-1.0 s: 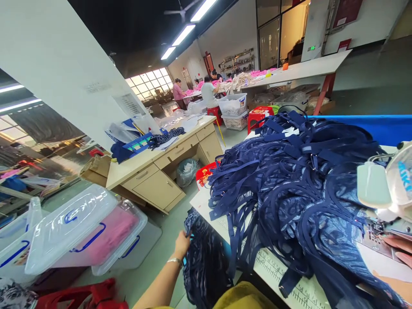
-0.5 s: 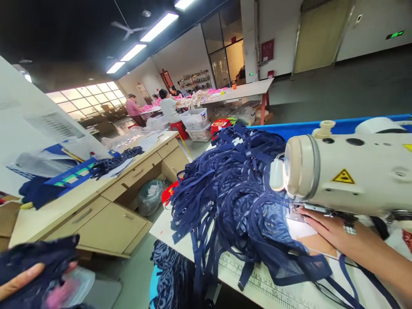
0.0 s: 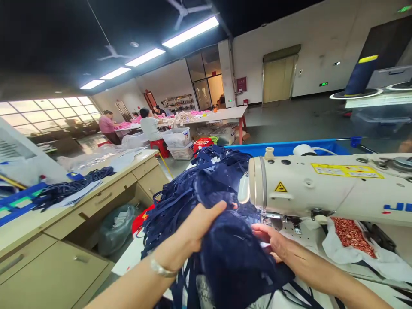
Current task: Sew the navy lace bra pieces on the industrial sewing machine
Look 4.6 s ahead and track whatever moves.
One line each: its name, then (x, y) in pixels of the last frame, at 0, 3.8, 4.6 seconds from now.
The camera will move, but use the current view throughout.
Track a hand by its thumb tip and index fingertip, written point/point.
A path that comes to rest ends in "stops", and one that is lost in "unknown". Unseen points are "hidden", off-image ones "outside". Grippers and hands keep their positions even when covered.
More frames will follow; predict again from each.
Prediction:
navy lace bra piece: (232, 249) (261, 256) (259, 254)
left hand: (223, 218)/(222, 210) (260, 221)/(268, 222) (258, 217)/(264, 220)
right hand: (269, 239)/(255, 229) (280, 232)/(265, 222) (291, 242)/(266, 225)

